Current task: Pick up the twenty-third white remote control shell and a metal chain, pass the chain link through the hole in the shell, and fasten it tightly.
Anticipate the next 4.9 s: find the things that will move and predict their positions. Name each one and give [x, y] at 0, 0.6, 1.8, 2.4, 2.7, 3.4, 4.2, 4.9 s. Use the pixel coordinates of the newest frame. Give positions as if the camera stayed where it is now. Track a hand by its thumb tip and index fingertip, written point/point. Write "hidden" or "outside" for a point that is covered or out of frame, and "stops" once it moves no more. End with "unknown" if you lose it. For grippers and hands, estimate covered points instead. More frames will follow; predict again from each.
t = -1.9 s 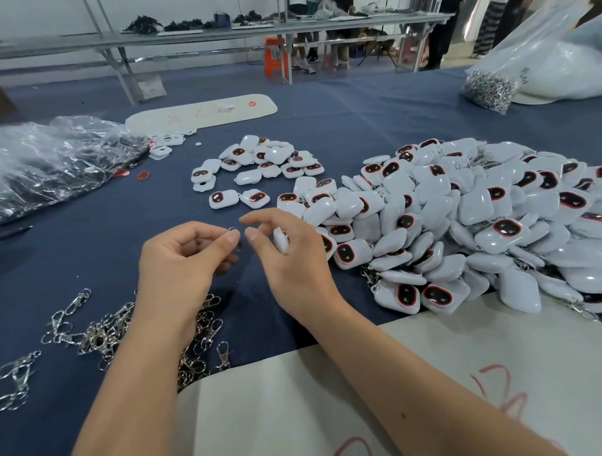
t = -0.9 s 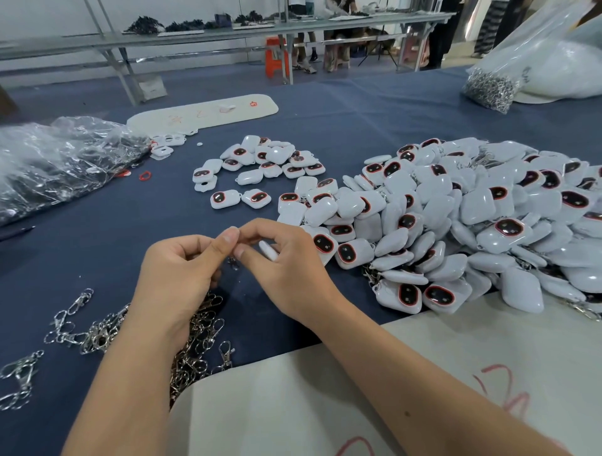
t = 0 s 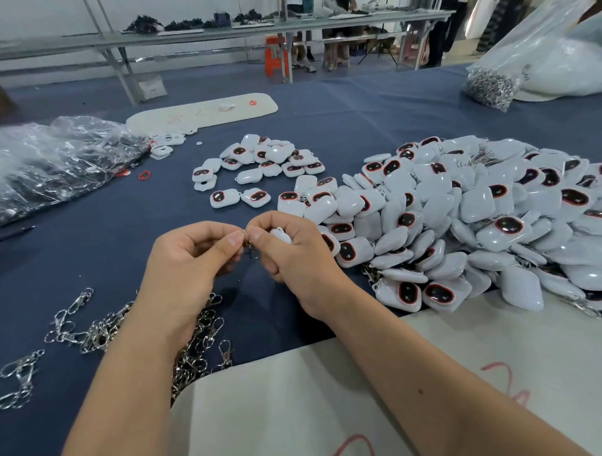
white remote shell with red-black button panel: [281, 237] [291, 232] [291, 231] [270, 225] [281, 227] [286, 233] [288, 231] [283, 234]
metal clasp chain: [249, 245] [258, 236] [256, 232] [248, 247] [256, 254] [266, 260] [266, 254] [274, 258]
left hand: [238, 235]/[248, 237] [245, 225]/[255, 228] [237, 221]/[246, 225] [230, 237]/[238, 242] [237, 240]/[244, 247] [247, 250]/[257, 255] [256, 240]/[264, 244] [258, 254]/[262, 255]
right hand: [252, 232]/[250, 241] [261, 221]/[257, 231] [266, 217]/[260, 225] [258, 227]/[266, 202] [272, 208]/[271, 212] [286, 220]/[281, 236] [293, 218]/[290, 237] [281, 220]/[274, 232]

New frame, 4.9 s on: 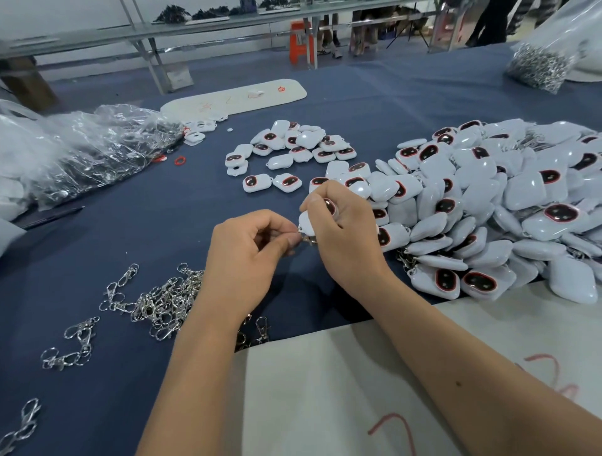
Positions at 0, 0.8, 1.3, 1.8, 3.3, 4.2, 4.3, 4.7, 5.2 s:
white remote shell with red-black button panel: [317, 217] [318, 214] [317, 213] [307, 219] [311, 220] [302, 205] [299, 207] stops
metal clasp chain: [309, 240] [294, 231] [297, 231] [289, 246] [284, 249] [278, 217] [275, 220] [275, 225] [271, 214]
left hand: [293, 236]/[298, 237] [294, 233]/[296, 221] [292, 225]/[296, 217] [283, 237]/[289, 236] [288, 231]/[291, 234] [273, 221]/[273, 218] [270, 219]/[275, 220] [269, 220]/[268, 210] [268, 219]/[269, 214]
right hand: [316, 203]/[308, 215] [318, 195]/[308, 209] [318, 192]/[308, 208] [301, 199]/[297, 213] [308, 202]/[300, 215] [295, 202]/[294, 196] [292, 205]/[292, 201] stops

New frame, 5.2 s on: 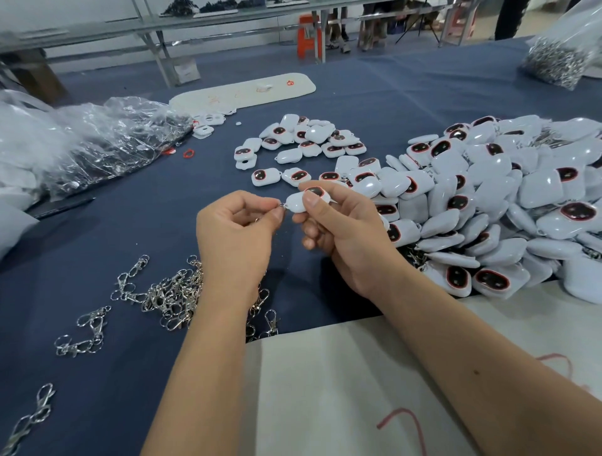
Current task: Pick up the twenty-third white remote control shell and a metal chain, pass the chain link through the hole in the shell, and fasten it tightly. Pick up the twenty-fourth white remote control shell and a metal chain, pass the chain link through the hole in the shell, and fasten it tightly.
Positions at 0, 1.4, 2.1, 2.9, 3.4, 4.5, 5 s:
white remote shell with red-black button panel: [308, 199] [327, 191] [377, 218] stops
metal clasp chain: [281, 208] [304, 222] [347, 237] hidden hidden hidden hidden
white remote shell with red-black button panel: [295, 176] [295, 176] [295, 177] [295, 259] [308, 264] [322, 237] [318, 247]
metal clasp chain: hidden hidden [255, 260] [252, 239] [274, 220] [291, 233] [291, 229]
left hand: [278, 212]/[279, 207] [284, 212]/[290, 212] [261, 251]/[253, 250] [261, 220]/[252, 221] [270, 197]/[261, 204] [287, 225]/[289, 229] [283, 215]/[288, 218]
right hand: [304, 199]/[299, 193] [321, 188]/[322, 180] [271, 209]/[262, 176] [279, 234]/[265, 233] [276, 234]/[277, 236] [301, 224]/[293, 211] [297, 214]/[288, 219]

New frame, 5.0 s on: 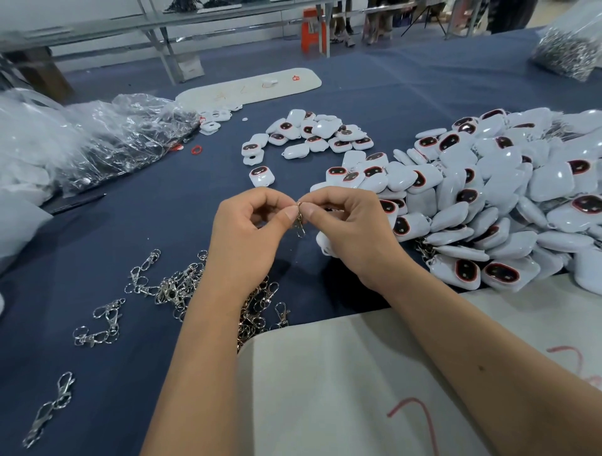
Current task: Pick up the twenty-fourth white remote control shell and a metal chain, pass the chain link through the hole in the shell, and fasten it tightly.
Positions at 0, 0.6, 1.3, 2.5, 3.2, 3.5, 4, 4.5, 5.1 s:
white remote shell with red-black button panel: [327, 241] [326, 242] [327, 246] [331, 243] [331, 234] [330, 229] [331, 232] [335, 204] [339, 205]
metal clasp chain: [300, 223] [297, 226] [299, 217] [301, 217] [302, 229] [304, 222] [306, 215] [302, 223] [321, 233]
left hand: [292, 209]/[297, 213] [288, 217]/[295, 220] [292, 216]/[297, 220] [290, 212]/[298, 214] [288, 222]/[295, 225] [290, 216]/[295, 218] [295, 203]/[302, 209] [285, 211]/[296, 221] [306, 221]/[312, 228]
right hand: [306, 208]/[298, 213] [305, 214]/[298, 219] [306, 213]/[296, 221] [309, 210]/[302, 219] [308, 210]/[303, 221] [309, 205]/[306, 210] [314, 202]/[307, 211] [320, 190]/[327, 197] [324, 190]/[325, 198]

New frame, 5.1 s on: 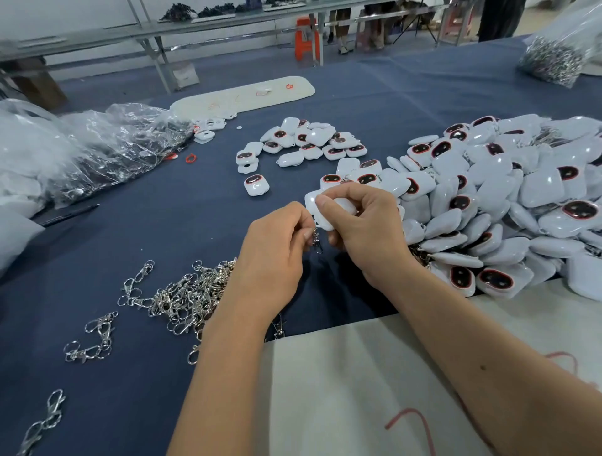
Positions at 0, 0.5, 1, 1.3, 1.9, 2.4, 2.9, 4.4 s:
white remote shell with red-black button panel: [334, 212] [336, 217] [337, 209] [324, 204] [314, 197] [314, 209] [321, 199] [318, 214]
metal clasp chain: [316, 242] [315, 242] [316, 221] [305, 227] [298, 209] [295, 240] [295, 214] [299, 230]
left hand: [301, 229]/[307, 237] [296, 231]/[305, 237] [307, 216]/[312, 218] [300, 214]/[304, 210] [295, 206]/[296, 204] [287, 228]/[294, 230] [289, 201]/[286, 195] [294, 222]/[294, 219]
right hand: [319, 198]/[319, 207] [323, 208]/[320, 214] [327, 194]/[327, 201] [323, 202]/[309, 193] [325, 184]/[307, 191] [303, 207]/[308, 206] [315, 190]/[317, 196] [305, 208]/[311, 216]

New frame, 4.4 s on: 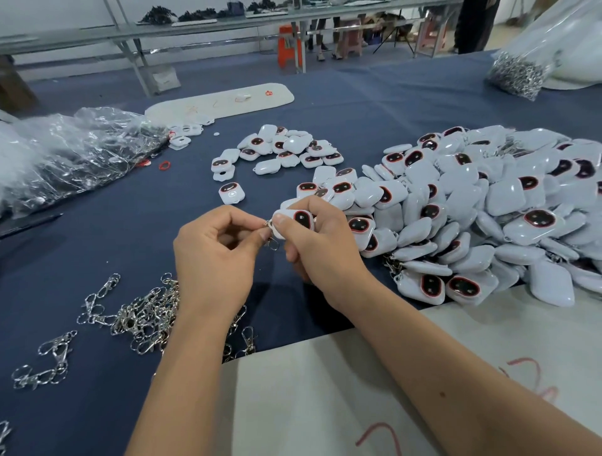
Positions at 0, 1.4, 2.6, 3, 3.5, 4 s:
white remote shell with red-black button panel: [292, 224] [292, 222] [290, 216] [288, 214] [321, 197] [300, 203]
metal clasp chain: [272, 241] [267, 217] [278, 238] [271, 246] [299, 229] hidden
left hand: [268, 232]/[266, 230] [278, 231]/[267, 223] [269, 226]/[257, 213] [264, 236]/[267, 227] [239, 225]/[240, 216] [208, 241]/[213, 240]
right hand: [278, 217]/[285, 226] [286, 212]/[283, 221] [285, 208]/[279, 211] [284, 206]/[275, 205] [304, 196]/[321, 180] [246, 219]/[233, 197]

